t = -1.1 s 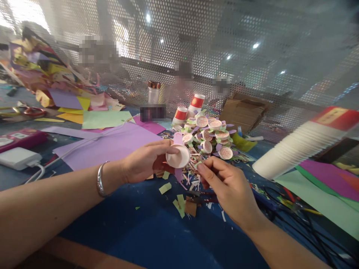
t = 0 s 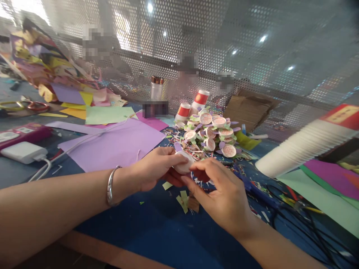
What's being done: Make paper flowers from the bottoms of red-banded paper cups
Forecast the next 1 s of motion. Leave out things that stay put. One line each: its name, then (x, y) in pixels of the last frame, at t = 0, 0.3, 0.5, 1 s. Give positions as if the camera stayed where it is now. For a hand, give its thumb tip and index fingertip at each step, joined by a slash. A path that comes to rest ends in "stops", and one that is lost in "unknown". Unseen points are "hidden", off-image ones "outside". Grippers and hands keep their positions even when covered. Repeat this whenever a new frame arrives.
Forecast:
left hand: (191, 159)/(187, 167) (192, 164)/(185, 167) (195, 161)/(184, 163) (190, 154)/(189, 159)
right hand: (187, 176)/(189, 173) (187, 174)/(185, 173) (192, 172)/(190, 176) (226, 161)/(226, 165)

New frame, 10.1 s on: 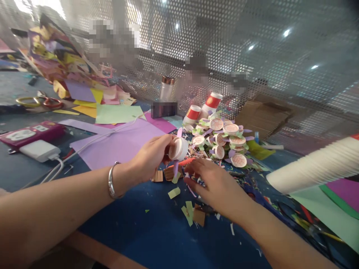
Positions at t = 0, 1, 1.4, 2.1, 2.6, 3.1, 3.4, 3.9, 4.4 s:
white paper cup bottom with purple petals: (179, 149) (183, 166) (184, 176) (185, 181) (185, 181) (178, 154) (178, 155) (182, 158) (183, 160)
small green paper strip: (176, 178) (201, 188) (199, 185) (200, 196) (194, 170) (191, 152) (191, 152) (194, 156) hidden
small green paper strip: (174, 193) (174, 193) (174, 193) (174, 193) (174, 193) (174, 193) (174, 194) (183, 184) (195, 172)
left hand: (175, 144)/(170, 152) (184, 158)/(181, 163) (188, 166)/(185, 175) (189, 169)/(191, 181) (191, 169)/(189, 180) (177, 148)/(176, 151) (176, 148)/(177, 152) (178, 156)/(181, 158) unknown
right hand: (187, 177)/(185, 175) (198, 182)/(200, 186) (197, 183)/(205, 182) (191, 194)/(203, 190) (193, 191)/(203, 188) (183, 195)/(179, 192) (180, 193)/(175, 192) (208, 175)/(204, 179) (204, 175)/(199, 173)

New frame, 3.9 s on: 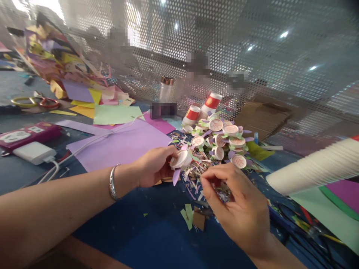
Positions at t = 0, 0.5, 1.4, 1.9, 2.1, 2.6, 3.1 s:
white paper cup bottom with purple petals: (181, 160) (182, 162) (184, 166) (183, 167) (184, 166) (190, 183) (197, 167)
small green paper strip: (181, 188) (194, 174) (194, 171) (198, 174) (197, 178) hidden hidden
right hand: (208, 178)/(204, 183) (204, 178)/(199, 176) (202, 185)/(195, 171) (208, 183)/(203, 171) (220, 174)/(215, 166) (200, 174)/(196, 166) (209, 167)/(205, 162)

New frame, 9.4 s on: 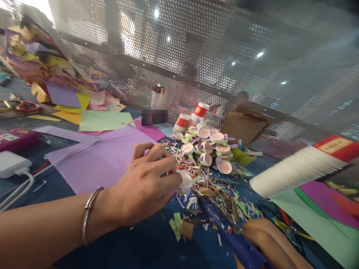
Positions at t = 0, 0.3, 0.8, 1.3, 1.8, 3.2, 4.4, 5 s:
white paper cup bottom with purple petals: (183, 182) (185, 172) (182, 161) (181, 163) (181, 166) (186, 189) (187, 203) (189, 206)
blue hot glue gun: hidden hidden (247, 204) (248, 203) (239, 206) stops
small green paper strip: (178, 220) (178, 220) (178, 220) (178, 220) (178, 220) (205, 203) (202, 208) (208, 209)
left hand: (177, 179)/(178, 185) (182, 175)/(180, 175) (178, 165)/(175, 162) (173, 166)/(174, 163) (178, 167)/(175, 164) (185, 191)/(182, 187) (188, 205)/(186, 198) (188, 208)/(186, 201)

